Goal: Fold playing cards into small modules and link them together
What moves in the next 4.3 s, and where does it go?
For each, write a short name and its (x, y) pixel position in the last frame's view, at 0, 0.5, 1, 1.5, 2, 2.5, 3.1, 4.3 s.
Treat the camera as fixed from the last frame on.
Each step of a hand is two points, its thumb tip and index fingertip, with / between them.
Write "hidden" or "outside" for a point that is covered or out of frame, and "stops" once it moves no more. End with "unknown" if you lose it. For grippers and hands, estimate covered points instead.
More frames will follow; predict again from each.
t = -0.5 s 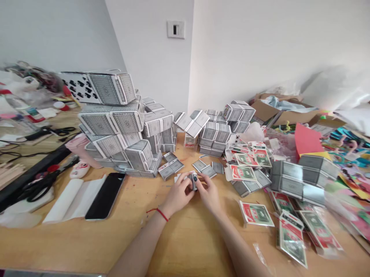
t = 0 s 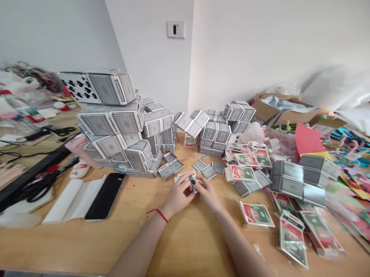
left hand: (192, 192)/(193, 194) (191, 183)/(194, 183) (189, 188)/(191, 176) (194, 192)/(192, 172) (194, 189)/(193, 171) (192, 189)/(195, 173) (189, 189)/(194, 174) (185, 186)/(190, 171)
right hand: (195, 182)/(193, 178) (197, 184)/(201, 171) (193, 192)/(195, 174) (197, 189)/(196, 172) (198, 190)/(197, 172) (198, 183)/(195, 173) (196, 184)/(195, 187) (193, 188)/(191, 176)

